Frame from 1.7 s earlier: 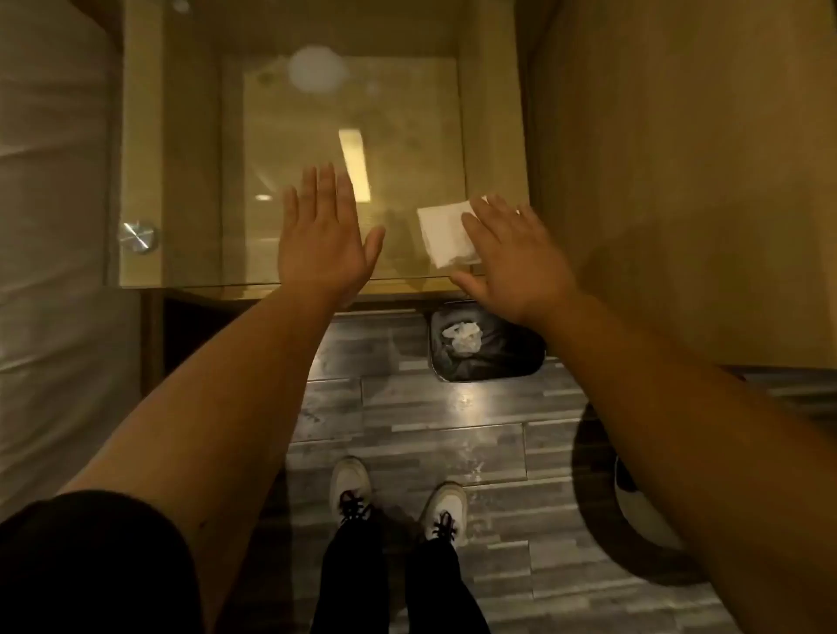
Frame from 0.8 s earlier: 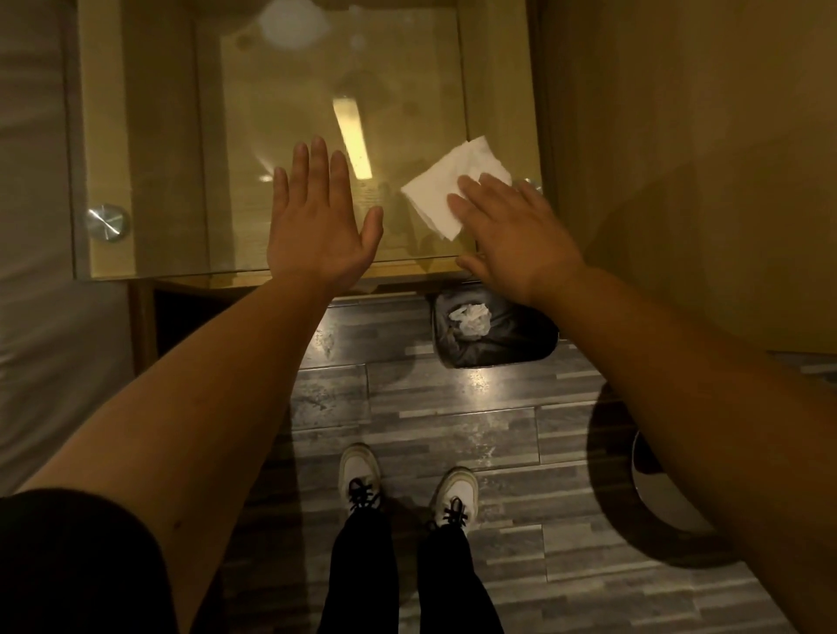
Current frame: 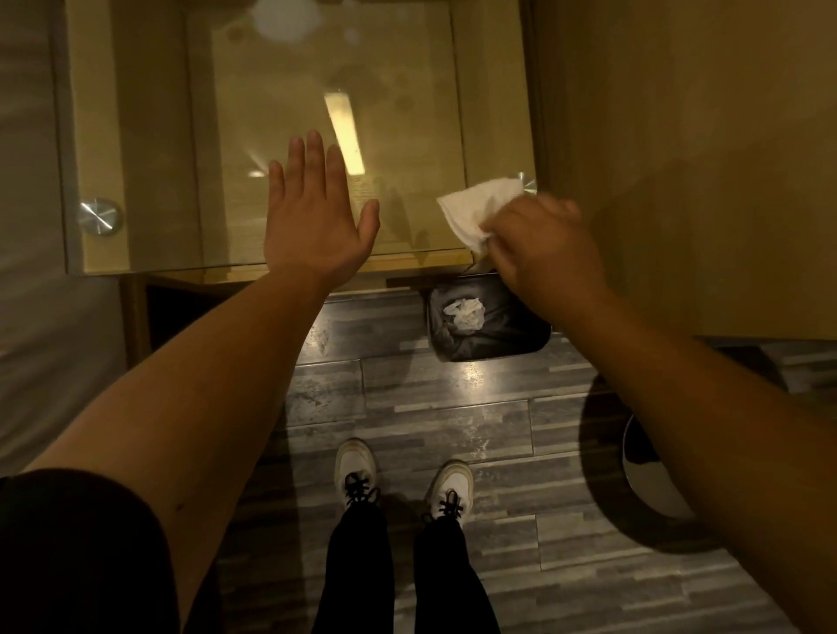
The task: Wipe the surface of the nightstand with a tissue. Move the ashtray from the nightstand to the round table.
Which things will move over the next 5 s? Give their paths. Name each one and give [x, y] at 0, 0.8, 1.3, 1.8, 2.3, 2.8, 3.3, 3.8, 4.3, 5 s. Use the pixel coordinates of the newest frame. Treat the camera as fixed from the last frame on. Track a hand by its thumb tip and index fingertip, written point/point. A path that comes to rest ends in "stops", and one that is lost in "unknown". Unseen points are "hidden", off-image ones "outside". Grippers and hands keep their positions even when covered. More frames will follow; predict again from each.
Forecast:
white tissue: [480, 212] [478, 313] stops
left hand: [372, 197]/[328, 144] [371, 197]/[327, 145] [373, 202]/[330, 150] [293, 185]/[236, 110] [166, 149]/[92, 72] [103, 51]/outside outside outside outside outside
right hand: [493, 239]/[488, 227] [480, 358]/[499, 336] [469, 295]/[477, 276] [368, 183]/[395, 110] [227, 121]/[256, 20] [154, 6]/outside outside outside outside outside

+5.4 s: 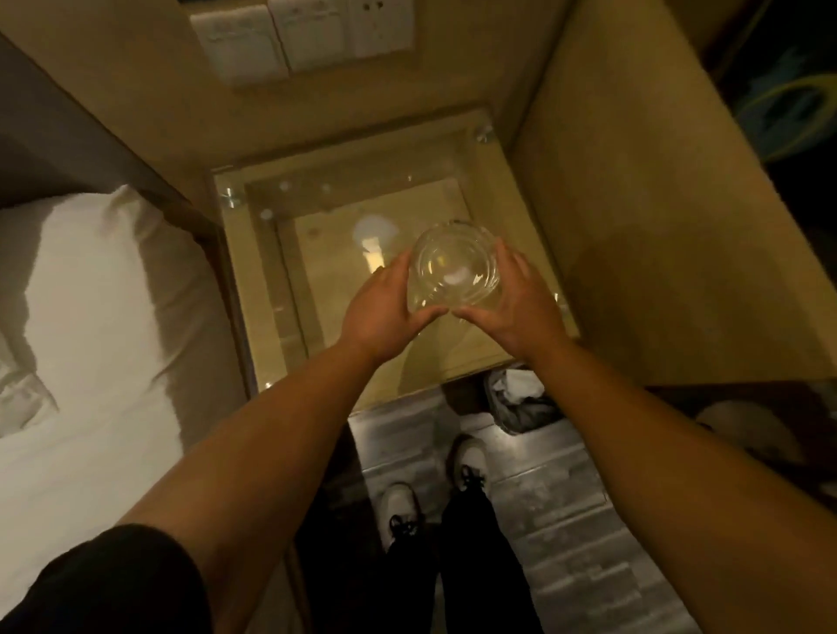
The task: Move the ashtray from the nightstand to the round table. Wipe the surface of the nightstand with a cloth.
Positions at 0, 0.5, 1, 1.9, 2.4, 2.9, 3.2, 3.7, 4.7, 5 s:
clear glass ashtray: [455, 265] [687, 401] outside outside outside outside outside outside stops
left hand: [448, 304]/[417, 240] [685, 449]/[661, 367] outside outside outside outside outside outside outside outside
right hand: [447, 307]/[494, 234] [666, 443]/[729, 386] outside outside outside outside outside outside outside outside

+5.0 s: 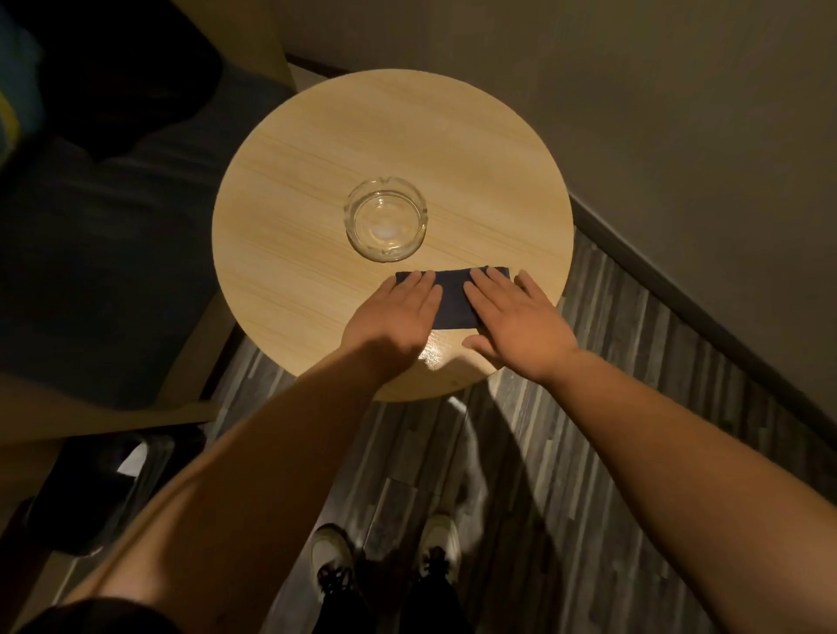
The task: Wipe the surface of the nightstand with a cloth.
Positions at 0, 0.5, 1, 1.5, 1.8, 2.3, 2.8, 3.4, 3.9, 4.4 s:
dark blue folded cloth: [452, 298] [429, 373] [90, 631] outside outside outside outside outside outside outside
left hand: [427, 319]/[435, 277] [398, 398]/[395, 377] outside outside outside outside outside outside outside outside
right hand: [467, 336]/[472, 282] [473, 385]/[448, 362] [119, 622]/[77, 608] outside outside outside outside outside outside outside

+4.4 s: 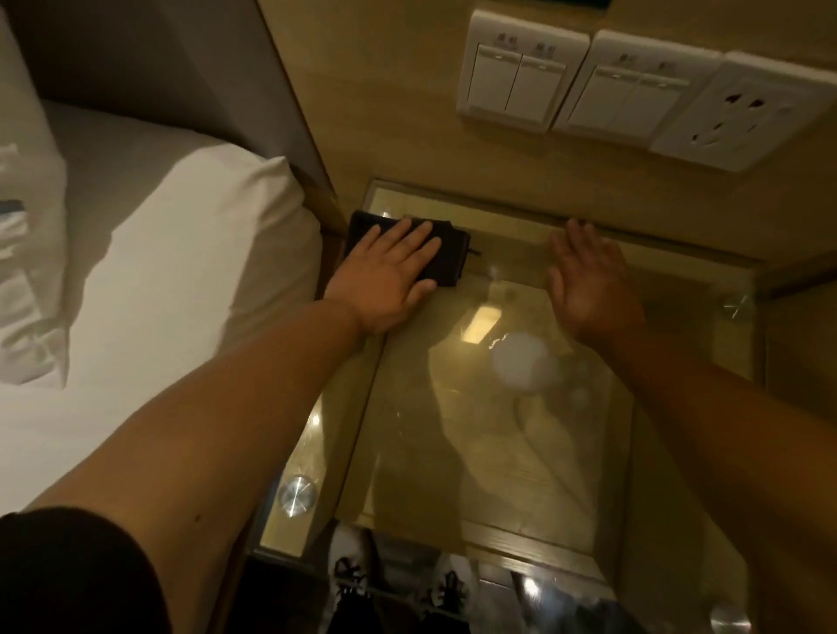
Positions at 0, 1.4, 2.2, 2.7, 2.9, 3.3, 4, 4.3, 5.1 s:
dark blue folded cloth: [411, 248] outside [387, 236] hidden hidden hidden [487, 200] [485, 255] [425, 583]
left hand: [431, 281]/[435, 238] outside [361, 264]/[380, 218] unknown

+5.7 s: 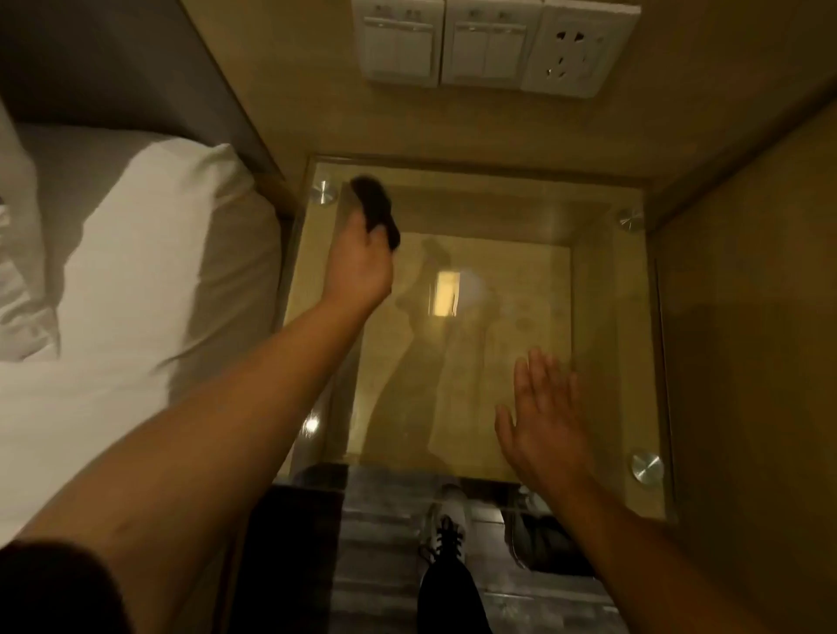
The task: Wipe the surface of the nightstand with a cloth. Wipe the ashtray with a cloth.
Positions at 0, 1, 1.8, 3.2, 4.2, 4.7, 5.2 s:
dark blue folded cloth: [374, 212] [434, 440] [471, 223] [484, 494] outside outside outside
left hand: [378, 227]/[379, 205] [448, 482]/[465, 431] [474, 238]/[475, 219] [496, 539]/[510, 488] outside outside outside
right hand: [502, 405]/[524, 362] [528, 397]/[538, 356] [565, 403]/[587, 368] [591, 407]/[593, 371] outside outside unknown

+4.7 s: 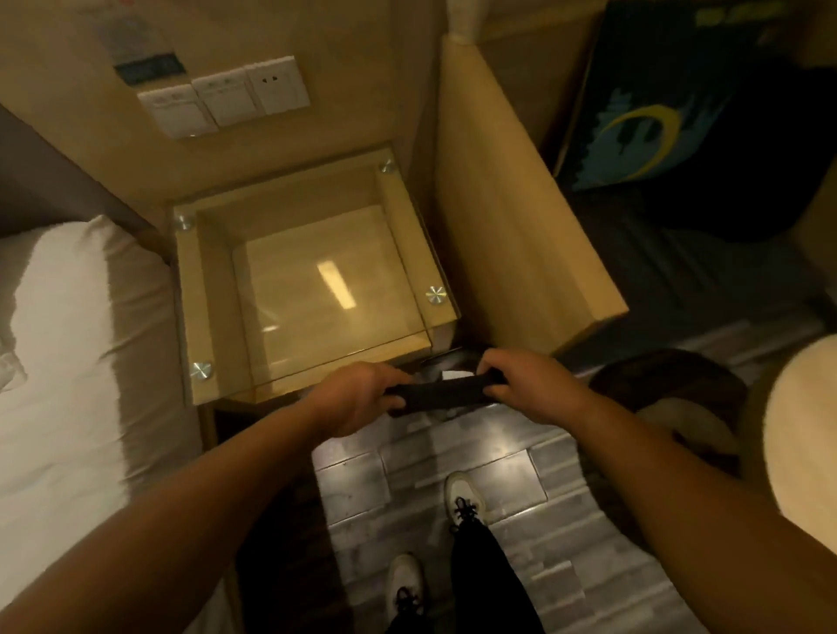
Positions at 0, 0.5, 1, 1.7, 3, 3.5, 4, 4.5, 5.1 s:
dark blue folded cloth: [442, 392] [794, 613] outside outside outside outside outside outside outside
left hand: [404, 399]/[419, 391] [738, 567]/[764, 563] outside outside outside outside outside outside outside
right hand: [482, 393]/[477, 381] outside outside outside outside outside outside outside outside

